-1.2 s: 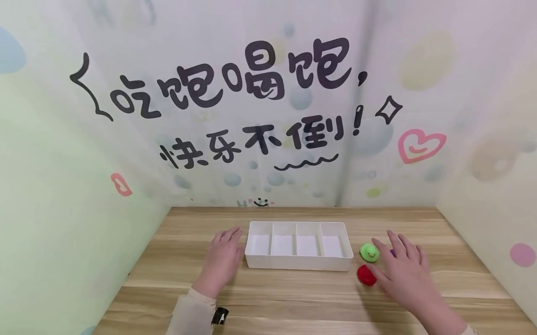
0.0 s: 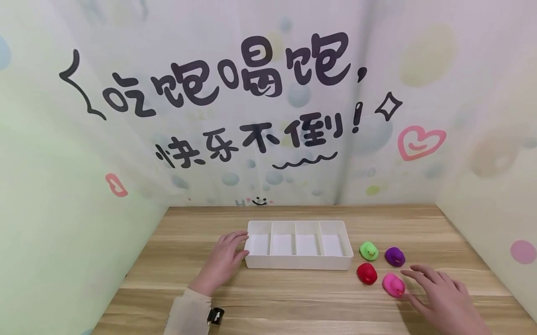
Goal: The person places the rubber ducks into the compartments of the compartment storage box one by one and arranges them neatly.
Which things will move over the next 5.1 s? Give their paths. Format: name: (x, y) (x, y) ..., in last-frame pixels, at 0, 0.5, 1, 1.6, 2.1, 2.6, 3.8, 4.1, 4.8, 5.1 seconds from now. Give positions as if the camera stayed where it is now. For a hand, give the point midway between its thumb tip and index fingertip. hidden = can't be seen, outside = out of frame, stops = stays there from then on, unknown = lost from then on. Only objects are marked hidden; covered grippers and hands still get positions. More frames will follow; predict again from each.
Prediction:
pink rubber duck: (394, 286) (394, 286) (391, 286) (393, 287) (393, 286) (385, 276) (337, 249) (328, 247) (301, 242) (291, 240)
right hand: (400, 283) (397, 288) (391, 288) (394, 291) (388, 289) (381, 278) (336, 251) (327, 249) (299, 245) (289, 243)

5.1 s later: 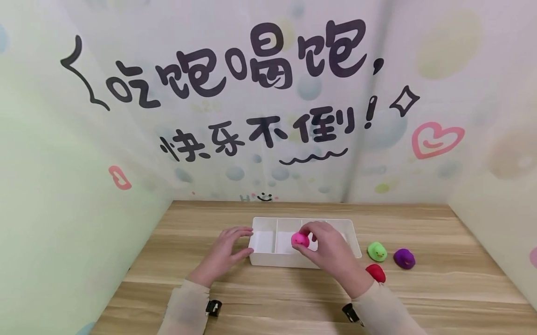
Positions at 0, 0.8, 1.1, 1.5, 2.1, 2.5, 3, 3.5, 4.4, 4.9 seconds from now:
pink rubber duck: (300, 241) (284, 236) (278, 235) (270, 232) (267, 233) (268, 235) (265, 238) stops
right hand: (296, 242) (279, 238) (274, 237) (266, 235) (261, 234) (263, 236) (261, 239) (260, 241) (258, 240) (268, 237)

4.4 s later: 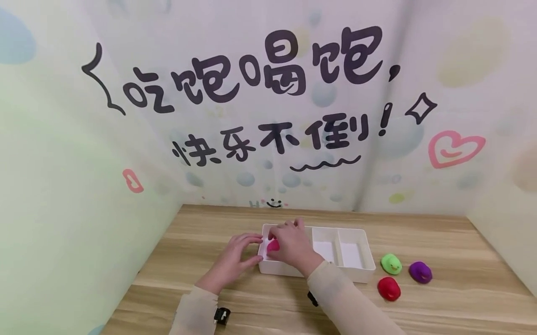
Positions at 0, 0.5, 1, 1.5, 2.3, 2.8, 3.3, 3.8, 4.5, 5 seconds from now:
right hand: (268, 246) (277, 244) (291, 253) (312, 271) (366, 277) (384, 284) (387, 287) (387, 289) (389, 290) (390, 282)

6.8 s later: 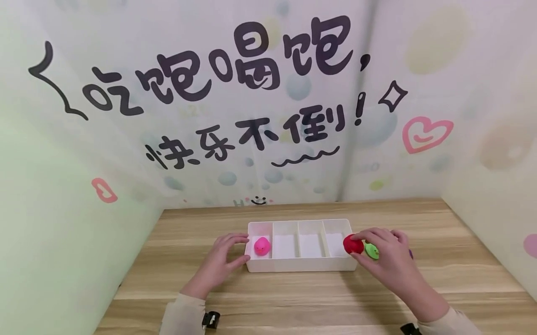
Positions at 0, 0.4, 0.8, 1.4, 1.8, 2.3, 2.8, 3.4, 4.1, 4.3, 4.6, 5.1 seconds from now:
red rubber duck: (353, 245) (339, 242) (327, 239) (313, 236) (304, 234) (296, 234) (287, 236) (285, 239) (284, 243) stops
right hand: (352, 248) (337, 244) (325, 242) (309, 239) (302, 237) (293, 236) (284, 239) (281, 241) stops

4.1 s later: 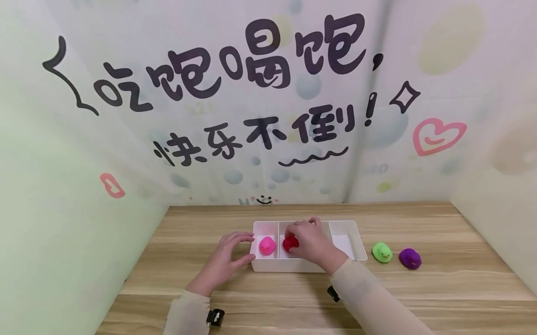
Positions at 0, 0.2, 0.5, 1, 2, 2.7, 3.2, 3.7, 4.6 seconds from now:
right hand: (287, 244) (288, 245) (286, 245) (287, 243) (314, 238) (346, 239) (365, 242) (384, 247) (396, 255)

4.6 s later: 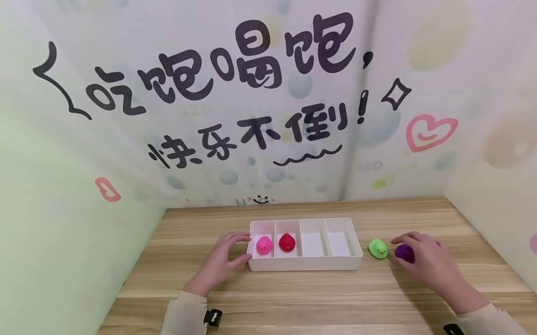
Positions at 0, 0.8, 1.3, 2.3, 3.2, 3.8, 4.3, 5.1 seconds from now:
purple rubber duck: (404, 253) (405, 253) (406, 253) (389, 238) (359, 225) (340, 222) (326, 222) (313, 231)
right hand: (391, 252) (401, 257) (402, 256) (385, 242) (356, 230) (337, 226) (323, 226) (310, 235)

